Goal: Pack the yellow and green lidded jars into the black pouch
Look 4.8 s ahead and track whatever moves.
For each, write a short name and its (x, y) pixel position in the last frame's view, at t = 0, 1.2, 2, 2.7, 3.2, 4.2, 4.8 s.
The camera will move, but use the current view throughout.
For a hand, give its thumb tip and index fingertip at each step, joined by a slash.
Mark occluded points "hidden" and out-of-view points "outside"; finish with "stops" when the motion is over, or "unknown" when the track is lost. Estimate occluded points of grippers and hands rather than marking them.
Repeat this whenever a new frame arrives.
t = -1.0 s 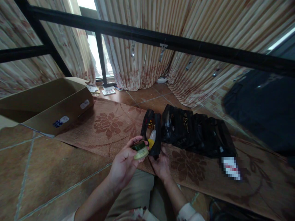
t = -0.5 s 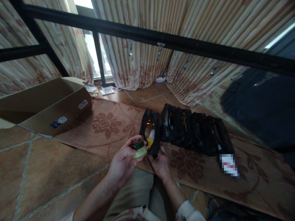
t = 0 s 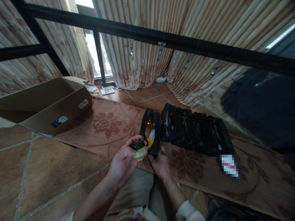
pale green jar with dark green lid: (140, 150) (139, 150) (139, 150) (141, 150) (141, 151) (180, 162) (174, 152)
black mesh zip pouch: (151, 133) (150, 132) (150, 132) (149, 131) (148, 130) (147, 127) (145, 125)
left hand: (136, 151)/(141, 138) (137, 152)/(140, 140) (137, 153)/(139, 142) (149, 156)/(144, 142) (150, 157)/(143, 144) (190, 167)/(175, 152) (184, 161)/(171, 143)

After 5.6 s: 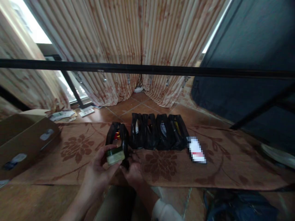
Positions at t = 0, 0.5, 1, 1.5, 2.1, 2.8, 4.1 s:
pale green jar with dark green lid: (116, 155) (101, 156) (98, 157) (99, 157) (98, 158) stops
left hand: (120, 160)/(114, 149) (105, 159)/(104, 149) (103, 161)/(102, 150) stops

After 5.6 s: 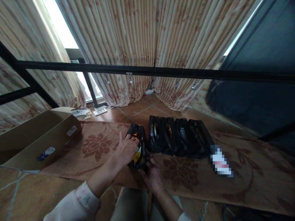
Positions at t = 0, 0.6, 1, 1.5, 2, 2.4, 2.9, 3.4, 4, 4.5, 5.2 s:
pale green jar with dark green lid: hidden (136, 145) (136, 145) (135, 146) (134, 136) (134, 148) (135, 144) (135, 144) (135, 144) (135, 144) hidden
left hand: (133, 149)/(138, 145) (122, 160)/(122, 146) unknown
right hand: (141, 170)/(142, 162) (140, 169)/(145, 155) (139, 170)/(143, 154) (137, 167)/(145, 148) unknown

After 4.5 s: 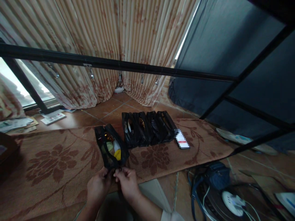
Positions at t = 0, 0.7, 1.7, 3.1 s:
left hand: (110, 172)/(110, 175) (110, 172)/(110, 176) (110, 168)/(110, 170) (116, 167)/(105, 149)
right hand: (116, 170)/(114, 178) (114, 161)/(111, 170) (114, 160)/(111, 168) (122, 168)/(121, 157)

